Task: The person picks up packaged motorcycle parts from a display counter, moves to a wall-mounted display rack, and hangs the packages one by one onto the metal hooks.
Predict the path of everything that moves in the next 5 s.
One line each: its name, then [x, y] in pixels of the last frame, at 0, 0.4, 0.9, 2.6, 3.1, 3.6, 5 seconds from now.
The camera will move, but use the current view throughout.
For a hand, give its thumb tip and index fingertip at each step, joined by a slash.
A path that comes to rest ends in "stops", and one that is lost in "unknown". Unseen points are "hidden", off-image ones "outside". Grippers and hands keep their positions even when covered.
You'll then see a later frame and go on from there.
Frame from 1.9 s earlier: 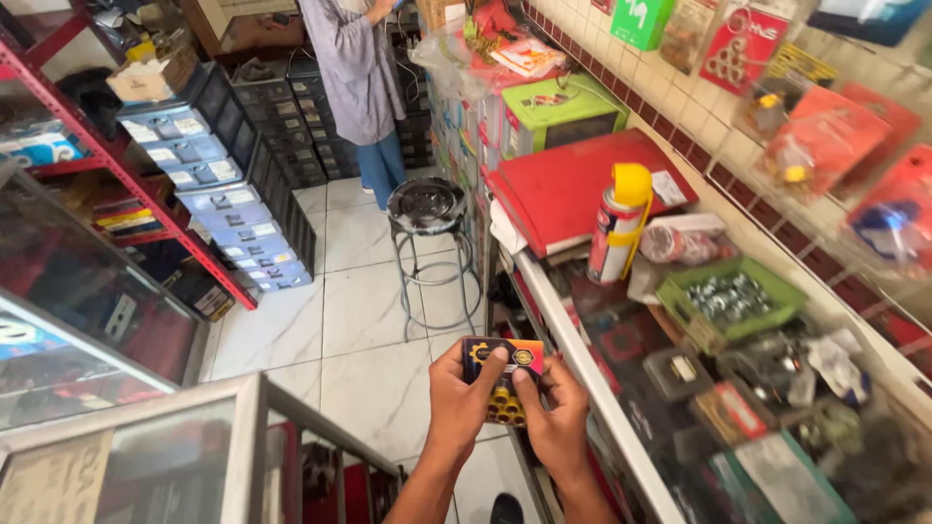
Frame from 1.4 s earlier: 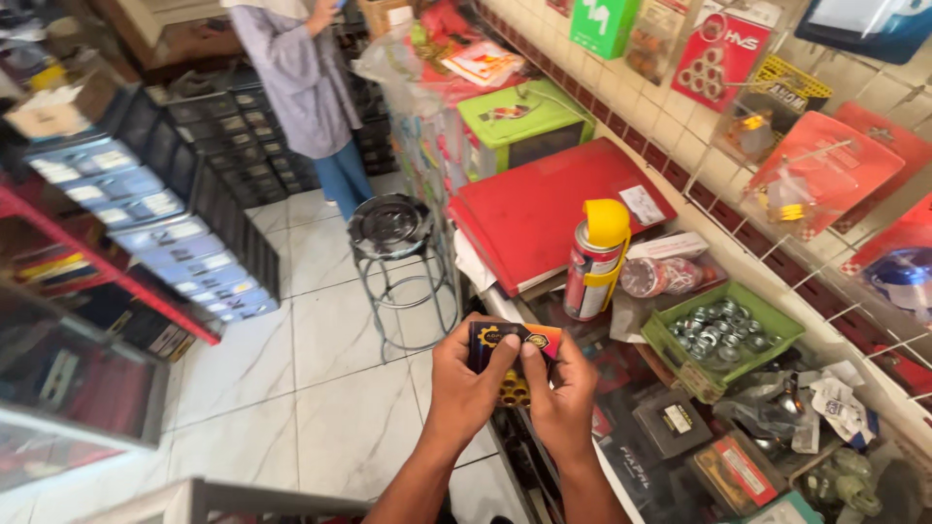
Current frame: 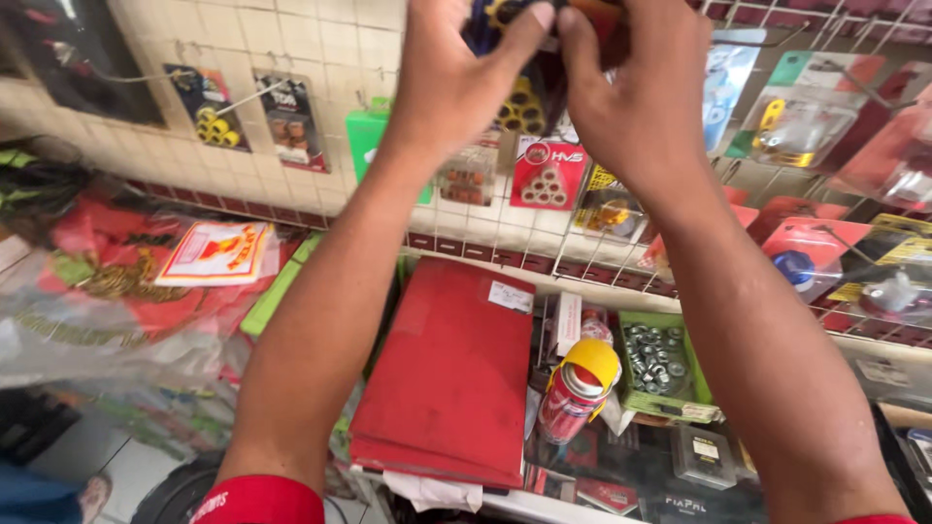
dark blister pack of yellow rollers: [527, 65] [497, 44] [501, 55] [479, 24] [481, 35] [479, 31] hidden
left hand: [546, 9]/[536, 6] outside outside unknown
right hand: [573, 18]/outside outside outside outside [521, 53]/[504, 24] [507, 79]/[495, 17] outside

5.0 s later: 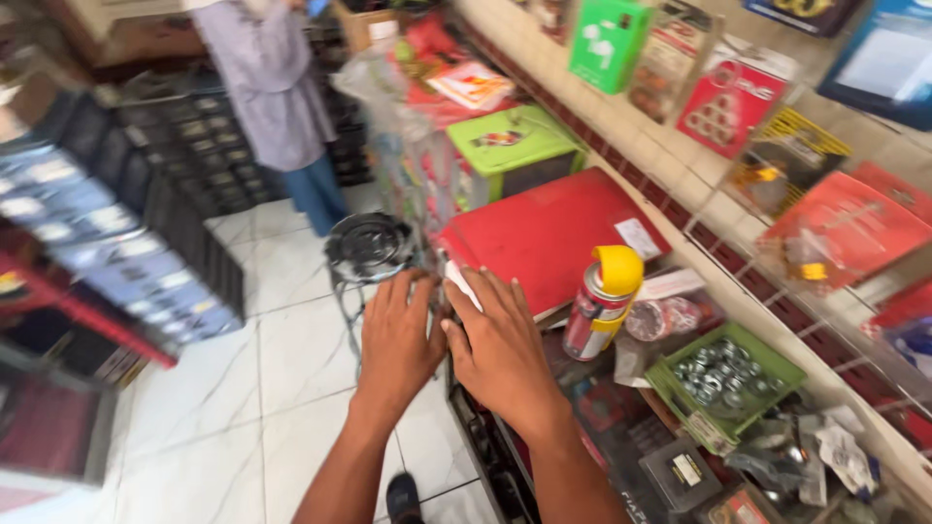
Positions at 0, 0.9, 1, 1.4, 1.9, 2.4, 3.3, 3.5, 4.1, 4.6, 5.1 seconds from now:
left hand: [439, 313]/[435, 281] outside outside outside unknown
right hand: [448, 325]/[451, 281] outside outside outside outside unknown

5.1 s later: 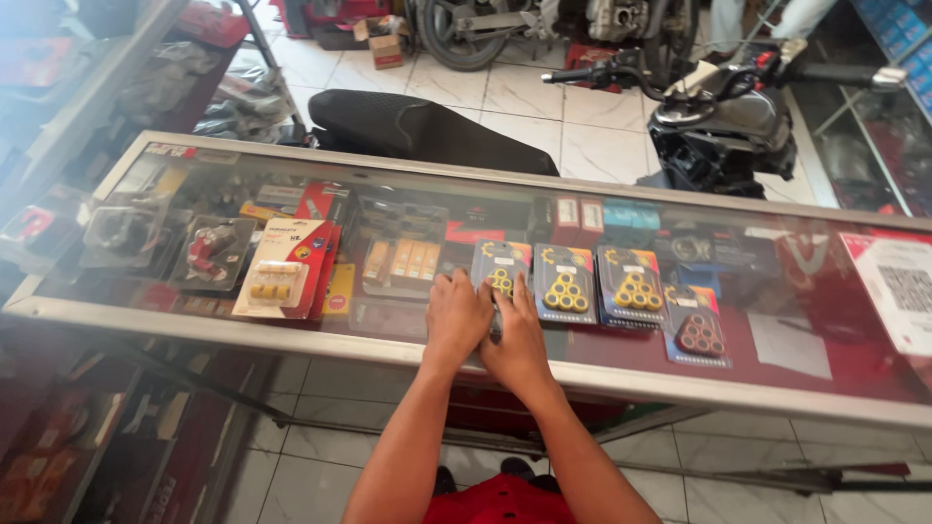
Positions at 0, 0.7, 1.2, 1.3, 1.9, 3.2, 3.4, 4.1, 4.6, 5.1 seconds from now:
purple blister pack of yellow rollers: [499, 272] [486, 277] [540, 317] [565, 324] [868, 421] outside outside outside outside outside
left hand: [489, 282]/[466, 282] [477, 288]/[462, 275] [531, 337]/[524, 317] [556, 347]/[547, 325] [850, 464]/[844, 410] outside outside outside outside outside
right hand: [480, 330]/[493, 285] [486, 334]/[489, 305] [547, 348]/[571, 322] [572, 355]/[595, 332] [883, 462]/[913, 450] outside outside outside outside outside

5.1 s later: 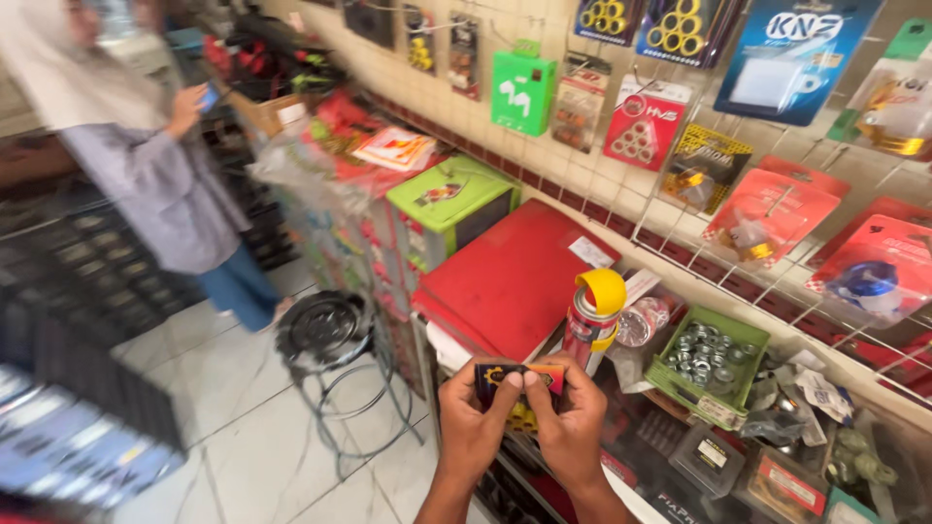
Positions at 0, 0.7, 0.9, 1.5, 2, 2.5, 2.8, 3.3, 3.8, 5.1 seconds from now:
purple blister pack of yellow rollers: [520, 394] [499, 103] outside outside outside outside outside outside outside outside
left hand: [517, 373]/[516, 373] [531, 87]/[530, 76] outside outside outside outside outside outside outside [564, 9]/outside
right hand: [529, 373]/[529, 372] [555, 90]/[560, 94] outside outside outside outside outside outside [623, 6]/outside [582, 52]/outside

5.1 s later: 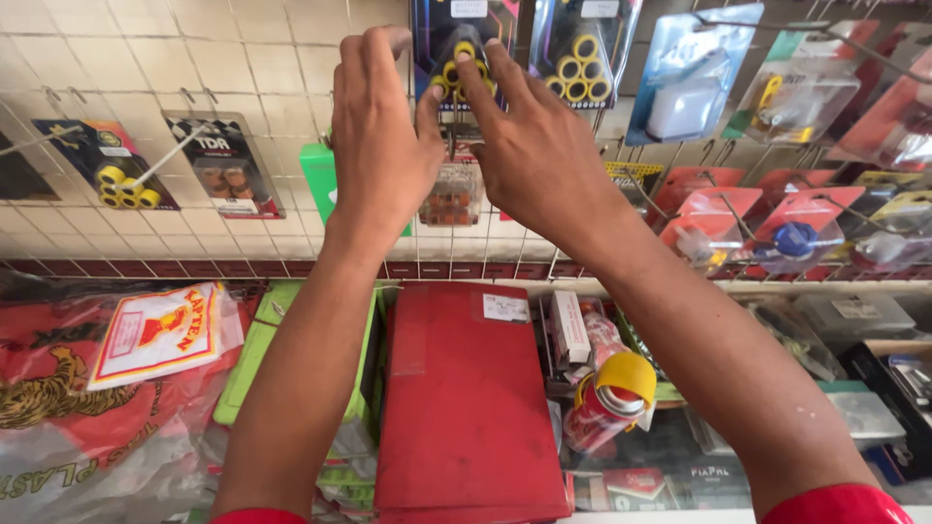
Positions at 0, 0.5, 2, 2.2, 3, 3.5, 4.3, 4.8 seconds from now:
left hand: [431, 93]/[404, 36] [388, 227]/[383, 168] outside outside unknown
right hand: [492, 145]/[470, 55] [439, 259]/[400, 185] outside outside unknown

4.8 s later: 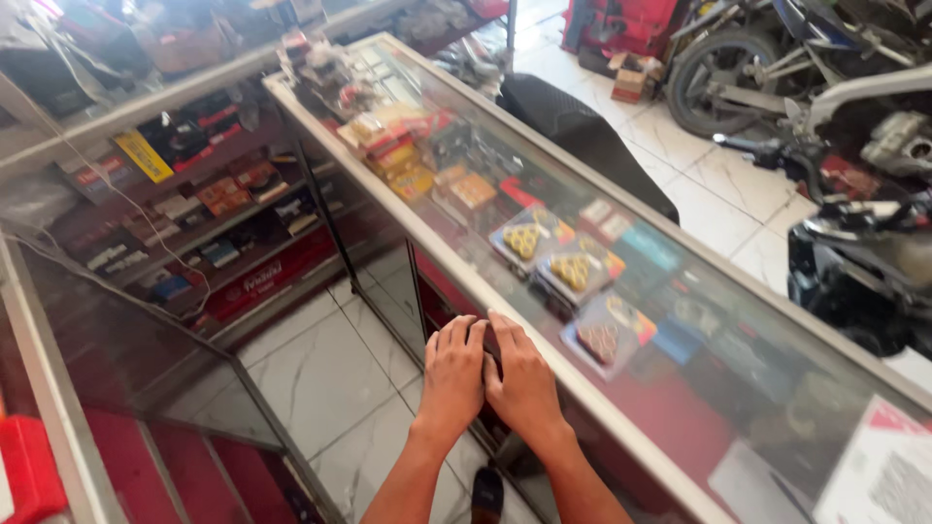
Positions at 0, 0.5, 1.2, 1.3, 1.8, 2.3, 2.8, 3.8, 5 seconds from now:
black blister pack of yellow rollers: [530, 236] [530, 236] [530, 236] [530, 236] [503, 232] [543, 267] [708, 466] outside hidden
left hand: [476, 360]/[481, 321] [502, 272]/[508, 237] [516, 237]/[510, 214] [515, 238]/[510, 216] [488, 228]/[499, 229] [523, 255]/[537, 257] [652, 458]/[659, 445] outside unknown
right hand: [489, 358]/[495, 313] [507, 270]/[519, 236] [507, 239]/[524, 223] [504, 238]/[521, 223] [493, 248]/[531, 231] [529, 279]/[571, 274] [688, 479]/[753, 503] outside unknown

